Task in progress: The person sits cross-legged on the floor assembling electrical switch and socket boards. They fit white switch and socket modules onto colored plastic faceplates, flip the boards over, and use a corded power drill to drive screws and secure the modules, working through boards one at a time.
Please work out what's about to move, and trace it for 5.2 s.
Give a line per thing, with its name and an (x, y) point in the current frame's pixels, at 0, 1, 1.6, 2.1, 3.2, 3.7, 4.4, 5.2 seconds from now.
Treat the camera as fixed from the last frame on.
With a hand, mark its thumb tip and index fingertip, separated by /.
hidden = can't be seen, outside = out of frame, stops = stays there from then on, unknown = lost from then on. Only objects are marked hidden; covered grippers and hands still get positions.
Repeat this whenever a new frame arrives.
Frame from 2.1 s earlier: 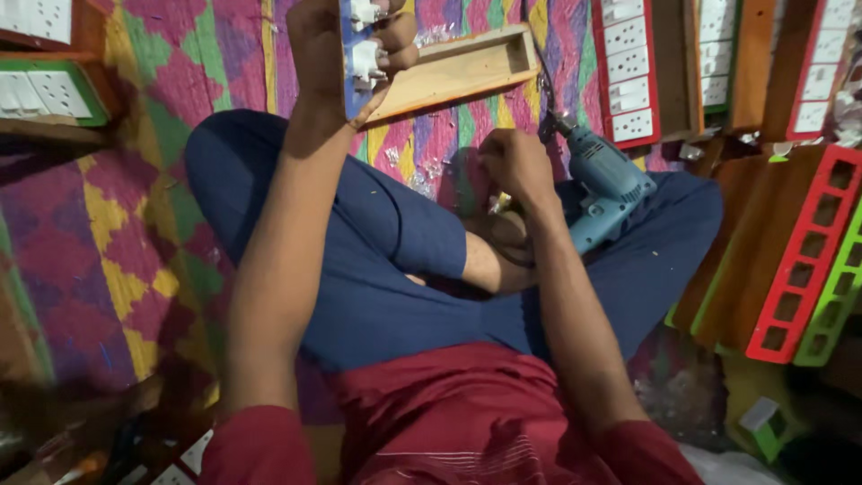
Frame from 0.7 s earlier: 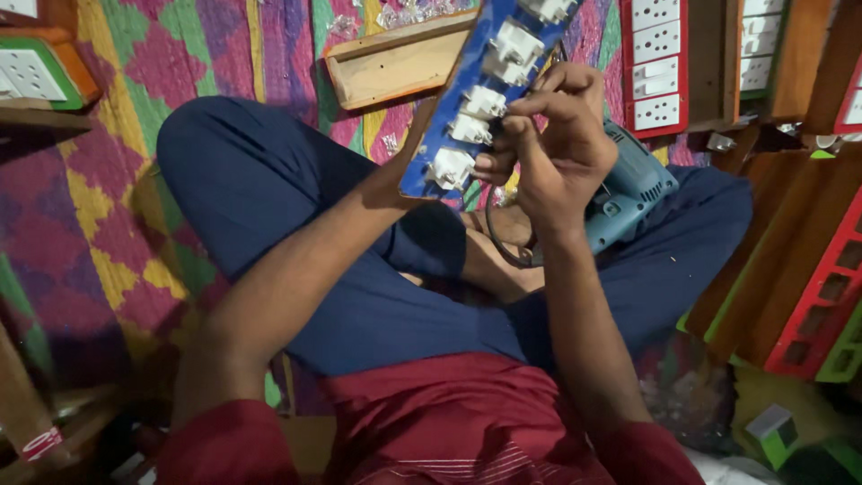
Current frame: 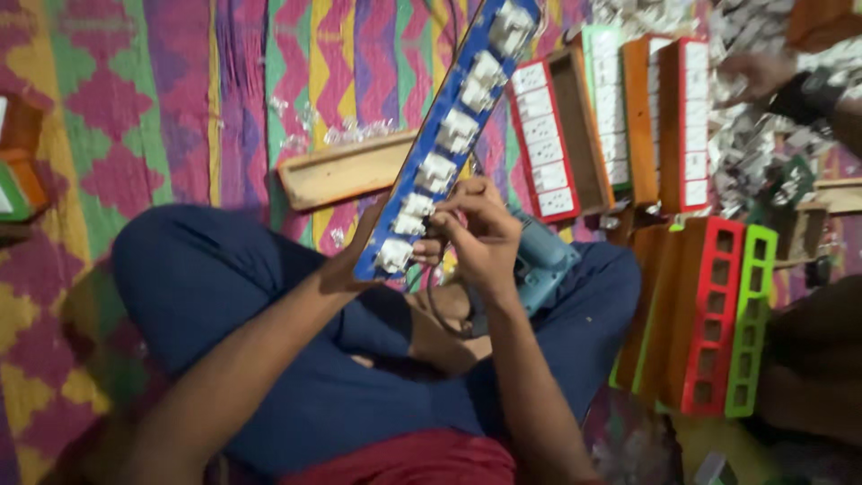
blue faceplate with white switches and sockets: (454, 135) (437, 142) (423, 126) (429, 129) (430, 132) (445, 150) (506, 164) (466, 196)
left hand: (402, 184)/(448, 213) (385, 191)/(410, 206) (412, 238)/(416, 197) (423, 233)/(422, 208) (422, 236)/(428, 207) (425, 247)/(434, 216) (415, 206)/(435, 220) (362, 153)/(348, 135)
right hand: (437, 217)/(440, 206) (424, 216)/(429, 207) (422, 208)/(430, 198) (432, 216)/(438, 202) (507, 218)/(440, 206) (451, 195)/(436, 193) (493, 192)/(482, 178) (438, 224)/(420, 193)

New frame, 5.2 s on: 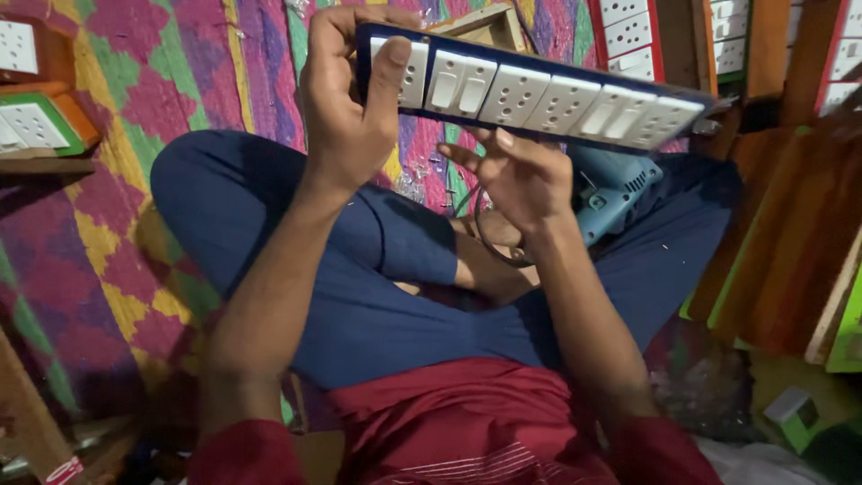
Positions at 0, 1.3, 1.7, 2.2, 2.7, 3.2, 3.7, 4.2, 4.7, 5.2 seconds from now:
blue faceplate with white switches and sockets: (536, 100) (404, 67) (415, 65) (421, 66) (426, 77) (434, 95) (428, 73) (381, 166) (323, 183) (314, 194)
left hand: (401, 53)/(384, 31) (382, 46)/(380, 32) (396, 50)/(408, 39) (397, 50)/(406, 41) (407, 74)/(411, 48) (433, 106)/(434, 67) (410, 66)/(400, 28) outside outside (310, 26)/(361, 34)
right hand: (501, 138)/(478, 100) (426, 98)/(426, 82) (424, 92)/(430, 76) (416, 99)/(422, 83) (432, 101)/(431, 84) (434, 101)/(444, 83) (445, 98)/(449, 62) (515, 129)/(494, 117) (501, 121)/(505, 114) (480, 144)/(486, 146)

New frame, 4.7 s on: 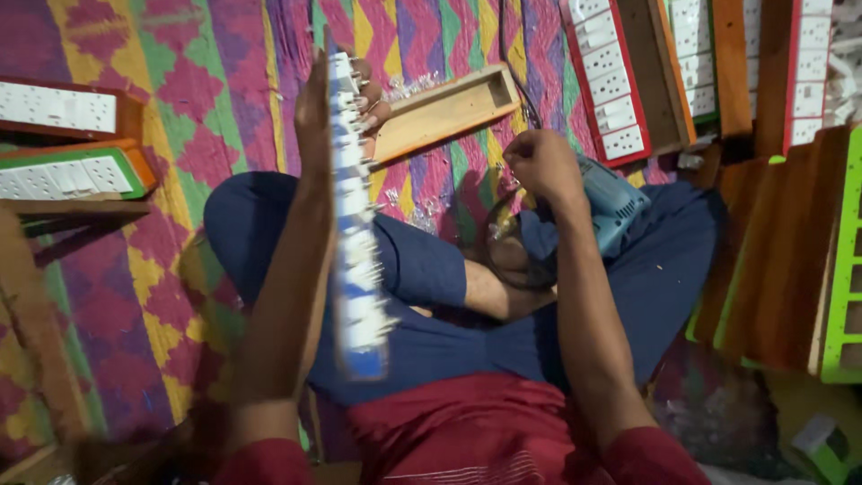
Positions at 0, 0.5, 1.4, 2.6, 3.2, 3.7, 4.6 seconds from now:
blue faceplate with white switches and sockets: (353, 209) (345, 218) (383, 202) (440, 161) (442, 161) (448, 161) (458, 158)
left hand: (314, 58)/(345, 63) (346, 85)/(386, 88) (502, 206)/(528, 226) (471, 134)/(503, 141) (475, 127)/(509, 136) (478, 128)/(513, 140) (480, 127)/(516, 141)
right hand: (506, 158)/(509, 152) (488, 180)/(494, 182) (572, 192)/(582, 175) (537, 196)/(533, 188) (527, 194)/(525, 191) (533, 191)/(531, 184) (526, 191)/(526, 187)

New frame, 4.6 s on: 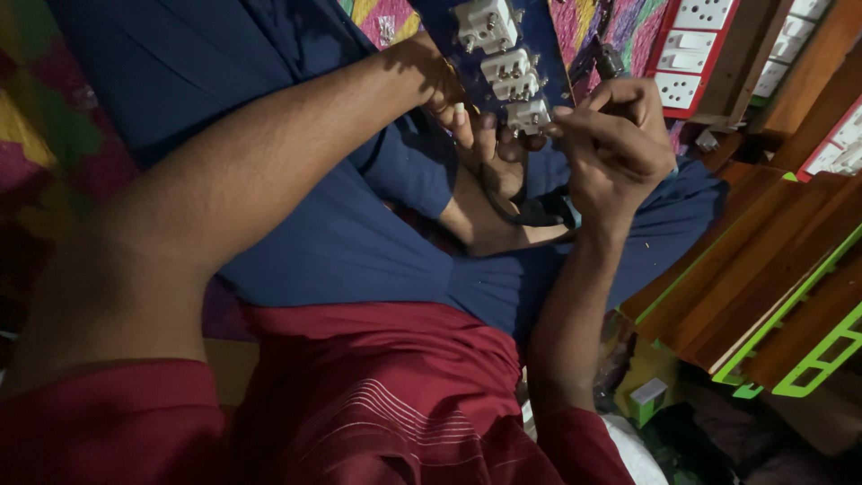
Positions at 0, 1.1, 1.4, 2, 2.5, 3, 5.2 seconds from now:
blue faceplate with white switches and sockets: (482, 19) (480, 21) (481, 21) (486, 21) (481, 26) (633, 26) outside
teal corded power drill: (593, 148) (593, 148) (593, 148) (593, 148) (593, 148) (593, 148) (738, 180)
left hand: outside/(566, 33) outside/(571, 41) outside/(574, 41) outside/(576, 42) (538, 48)/(543, 108) outside outside
right hand: (559, 112)/(568, 109) (587, 138)/(565, 120) (619, 148)/(569, 136) (609, 179)/(565, 135) (740, 165)/(643, 119) (742, 136)/(699, 108) (652, 243)/(677, 201)

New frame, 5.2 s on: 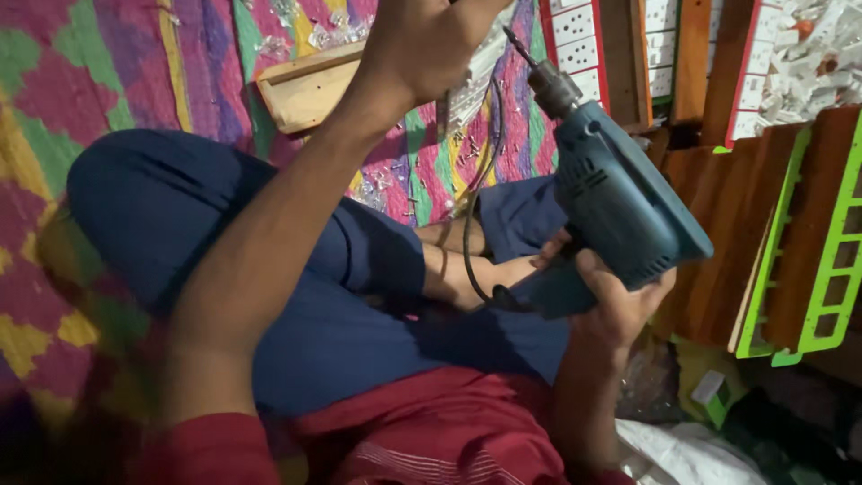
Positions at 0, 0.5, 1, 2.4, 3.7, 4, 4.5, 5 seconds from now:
blue faceplate with white switches and sockets: (474, 74) (456, 63) (454, 58) (462, 68) (454, 56) stops
teal corded power drill: (617, 195) (593, 180) (594, 186) (596, 206) (572, 212) (568, 215) stops
left hand: outside/(477, 25) outside outside outside/(439, 11) outside/(430, 17) outside (435, 1)/outside outside
right hand: (588, 259)/(599, 217) (561, 245)/(585, 196) (566, 247)/(591, 196) (567, 266)/(617, 212) (556, 269)/(581, 218) (553, 275)/(587, 222) stops

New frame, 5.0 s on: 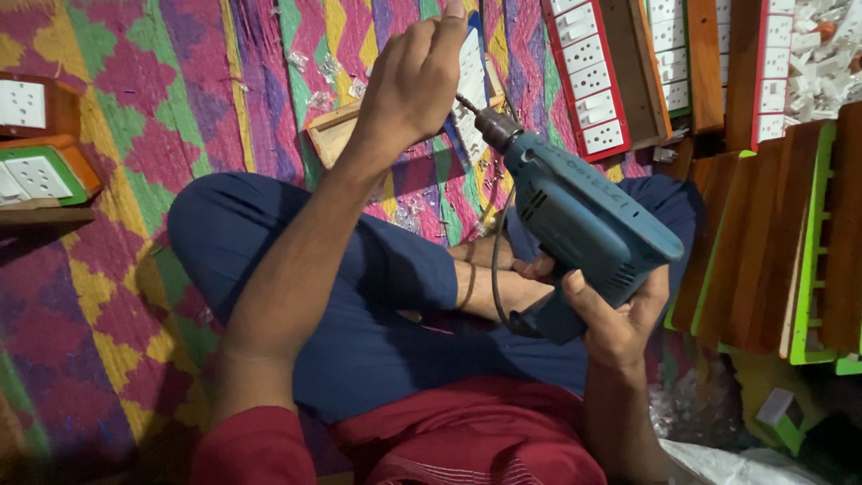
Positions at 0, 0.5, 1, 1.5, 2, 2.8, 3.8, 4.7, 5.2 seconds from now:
blue faceplate with white switches and sockets: (470, 84) (470, 82) (467, 84) (469, 91) (471, 107) (473, 113) (463, 109) stops
teal corded power drill: (585, 221) (586, 220) (585, 218) (583, 221) (597, 209) (606, 201) (603, 216) (590, 213) (589, 214)
left hand: (455, 41)/(458, 6) (455, 32)/(458, 18) (452, 43)/(459, 1) (453, 48)/(458, 19) (470, 24)/(490, 6) (472, 38)/outside (463, 30)/(478, 49) (456, 30)/(465, 54) (461, 25)/(470, 47)
right hand: (570, 274)/(606, 220) (573, 272)/(607, 226) (570, 271)/(603, 226) (572, 271)/(585, 222) (588, 261)/(612, 220) (599, 245)/(609, 203) (605, 261)/(605, 208) (595, 260)/(594, 217) (595, 259)/(595, 217)

